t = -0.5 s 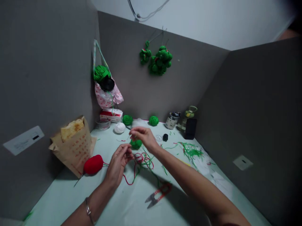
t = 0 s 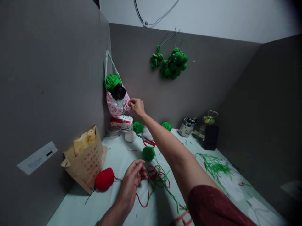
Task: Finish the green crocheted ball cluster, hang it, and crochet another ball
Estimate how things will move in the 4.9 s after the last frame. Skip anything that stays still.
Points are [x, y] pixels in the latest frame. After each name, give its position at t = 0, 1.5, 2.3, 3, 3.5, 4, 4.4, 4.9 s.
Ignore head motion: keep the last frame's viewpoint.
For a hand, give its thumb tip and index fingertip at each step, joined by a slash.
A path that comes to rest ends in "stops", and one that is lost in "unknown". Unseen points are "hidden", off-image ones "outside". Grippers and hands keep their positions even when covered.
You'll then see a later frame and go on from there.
green yarn ball: [148, 154] [152, 156] [144, 152] [150, 165] [161, 168] stops
red yarn strand: [153, 176] [157, 175] [172, 171] [164, 176] [162, 168] [166, 159] [191, 189] [185, 183]
left hand: [143, 163]/[144, 164] [153, 159]/[150, 153] [148, 156]/[147, 145] [156, 172]/[153, 164] [143, 158]/[143, 161] [131, 155]/[131, 150] [196, 194]/[186, 176] [185, 190]/[179, 193]
right hand: [130, 103]/[128, 103] [183, 165]/[178, 164] [215, 176]/[213, 171] [172, 179]/[171, 179] [192, 187]/[186, 182] [236, 174]/[229, 174] [206, 189]/[201, 189] [198, 175]/[196, 178]

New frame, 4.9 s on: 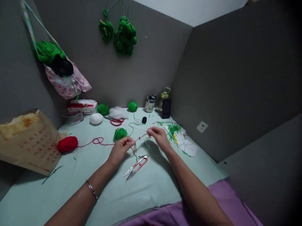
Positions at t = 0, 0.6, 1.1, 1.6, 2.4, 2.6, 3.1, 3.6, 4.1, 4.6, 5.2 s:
red-handled thread snips: [136, 167] [136, 167] [136, 167] [136, 167] [135, 169] [135, 170] [143, 150] [143, 147] [140, 144] [163, 137] [159, 125]
red yarn strand: [138, 139] [135, 144] [134, 138] [132, 146] [131, 148] [131, 146] [136, 143] [135, 145] [118, 144] [98, 146] [114, 148]
left hand: [136, 142]/[133, 146] [136, 142]/[135, 145] [129, 137]/[128, 140] [134, 142]/[134, 145] [132, 141]/[132, 145] [130, 138]/[133, 141] [135, 142]/[137, 139] [139, 146]/[141, 138] [109, 126]/[111, 121] [82, 121]/[82, 121] [116, 133]/[114, 127]
right hand: [147, 131]/[147, 134] [136, 145]/[136, 146] [151, 131]/[150, 134] [139, 141]/[136, 139] [140, 168]/[137, 164] [141, 173]/[139, 172] [147, 149]/[140, 157] [144, 146]/[141, 153] [138, 148]/[139, 143] [157, 143]/[159, 135] [157, 128]/[158, 125]

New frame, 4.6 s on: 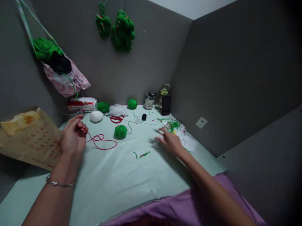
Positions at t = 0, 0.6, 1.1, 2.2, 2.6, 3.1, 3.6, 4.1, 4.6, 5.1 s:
red-handled thread snips: [163, 133] [159, 121] [146, 130] [179, 130] [187, 121] [164, 143] [152, 136] [168, 130] [163, 120] [161, 114]
yellow crochet hook: [175, 132] [175, 132] [175, 132] [177, 131] [179, 123] [162, 155] [160, 170] [150, 168] [144, 164] [142, 161]
red yarn strand: [98, 140] [105, 142] stops
pile of green yarn scraps: [173, 126] [173, 126] [173, 126] [173, 126] [173, 126] [173, 126] [173, 126] [171, 127] [176, 124] [171, 133]
left hand: [83, 118]/[83, 117] [116, 129]/[115, 123] [144, 137]/[145, 133] unknown
right hand: [157, 139]/[159, 132] [157, 124]/[158, 121] [144, 133]/[146, 135] [175, 131]/[176, 130] [182, 127]/[182, 128] [161, 148]/[161, 149] [149, 140]/[148, 142] [168, 131]/[167, 130] [161, 123]/[163, 120] [160, 118]/[160, 115]

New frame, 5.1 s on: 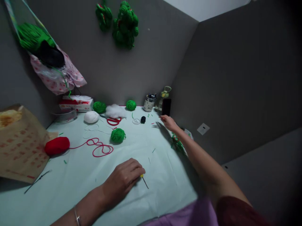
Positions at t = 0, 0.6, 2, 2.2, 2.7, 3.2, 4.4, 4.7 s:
red-handled thread snips: [161, 117] [172, 134] [174, 140] [167, 145] [151, 116] [147, 109] [177, 127] [187, 133]
yellow crochet hook: [142, 175] [140, 175] [138, 173] [139, 174] [137, 172] [135, 172] [137, 174] [139, 176]
small black yarn ball: [143, 120] [143, 120] [143, 120] [143, 120] [143, 120] [143, 110] [134, 112] [134, 112]
left hand: [139, 175]/[145, 176] [138, 174]/[144, 177] [137, 172]/[141, 175] [139, 173]/[142, 176] [136, 171]/[139, 175] [136, 171]/[138, 176] [137, 173]/[137, 179] [138, 174]/[139, 179]
right hand: [159, 121]/[159, 118] [170, 136]/[169, 133] [175, 140]/[173, 143] [167, 145]/[160, 145] [148, 119]/[149, 115] [143, 111]/[144, 108] [181, 146]/[185, 135] [182, 134]/[182, 134]

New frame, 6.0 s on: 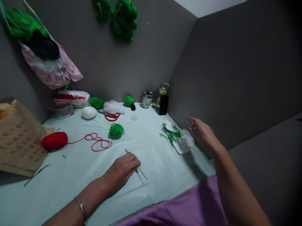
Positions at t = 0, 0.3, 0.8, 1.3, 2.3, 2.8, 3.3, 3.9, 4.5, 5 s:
green yarn ball: [117, 131] [117, 131] [117, 131] [117, 131] [116, 140] [104, 133] [101, 130] [69, 124] [94, 130] [83, 121]
red-handled thread snips: [193, 123] [148, 151] [147, 151] [156, 123] [133, 131] [159, 118] [153, 121] [146, 126] [159, 122] [146, 129]
yellow crochet hook: [138, 167] [139, 166] [135, 164] [148, 124] [144, 124] stops
left hand: [136, 165]/[139, 170] [138, 166]/[144, 166] [137, 163]/[141, 161] [129, 155]/[134, 151] [116, 144]/[116, 133] [109, 136]/[103, 128] [104, 130]/[102, 125] [60, 121]/[68, 120] [88, 129]/[95, 126] [86, 128]/[92, 124]
right hand: [185, 128]/[186, 123] [144, 154]/[142, 157] [142, 159]/[145, 158] [149, 127]/[152, 127] [124, 137]/[127, 138] [151, 118]/[148, 121] unknown

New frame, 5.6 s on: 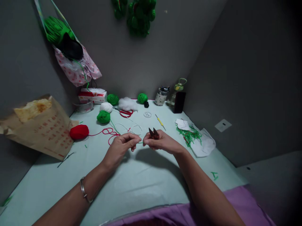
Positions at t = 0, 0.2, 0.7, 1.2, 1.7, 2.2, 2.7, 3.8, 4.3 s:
red-handled thread snips: [154, 134] [152, 135] [150, 135] [150, 129] [140, 138] [139, 138] stops
left hand: [140, 139]/[140, 142] [140, 140]/[140, 140] [136, 135]/[137, 139] [137, 135]/[131, 135] [138, 137]/[133, 137] [139, 138]/[133, 138] [140, 139]/[134, 139] stops
right hand: [145, 142]/[146, 145] [143, 143]/[144, 147] [139, 140]/[140, 145] [147, 129]/[143, 136] [138, 138]/[139, 148] [138, 139]/[139, 148] [139, 139]/[139, 148] [138, 139]/[140, 148] [139, 138]/[141, 149]

